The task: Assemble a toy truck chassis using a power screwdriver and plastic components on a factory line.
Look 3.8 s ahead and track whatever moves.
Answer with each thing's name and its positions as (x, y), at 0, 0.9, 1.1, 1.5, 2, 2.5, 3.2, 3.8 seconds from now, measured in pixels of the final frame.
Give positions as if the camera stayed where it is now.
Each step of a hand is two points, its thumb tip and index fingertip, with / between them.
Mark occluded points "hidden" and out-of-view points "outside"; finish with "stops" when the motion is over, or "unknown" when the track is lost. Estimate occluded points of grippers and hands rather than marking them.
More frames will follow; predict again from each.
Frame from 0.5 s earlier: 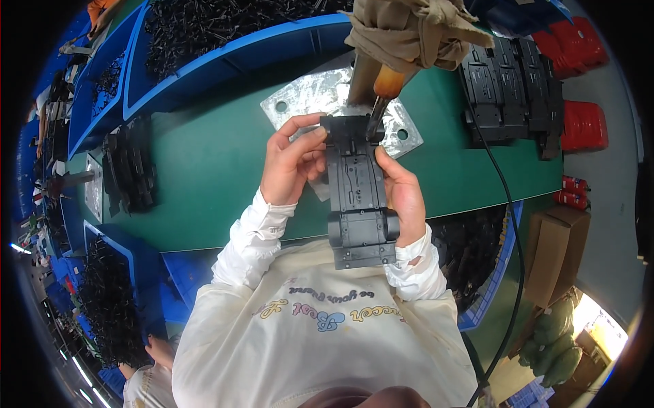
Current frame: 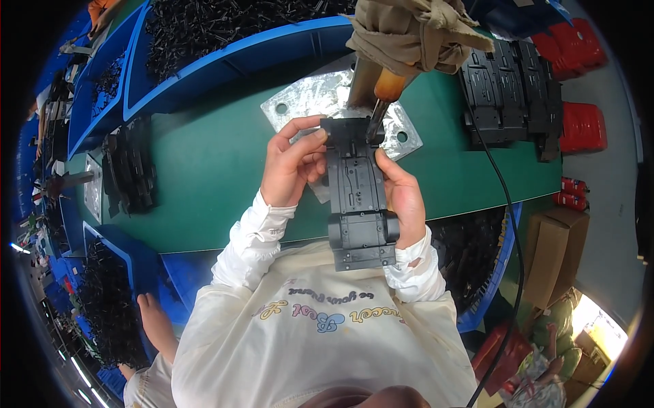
black plastic toy truck chassis: (358, 194) (357, 192) (358, 193) (356, 204) (340, 246) (334, 360) (331, 362) (324, 297)
left hand: (320, 134)/(323, 123) (321, 134)/(323, 121) (321, 135)/(323, 122) (320, 148)/(322, 139) (296, 217)/(290, 174) (289, 384)/(249, 368) (294, 382)/(252, 363) (267, 311)/(236, 245)
right hand: (381, 148)/(354, 149) (380, 150)/(353, 151) (380, 150)/(353, 150) (375, 167)/(348, 168) (372, 211)/(333, 208) (356, 351)/(333, 345) (375, 341)/(346, 330) (358, 280)/(320, 258)

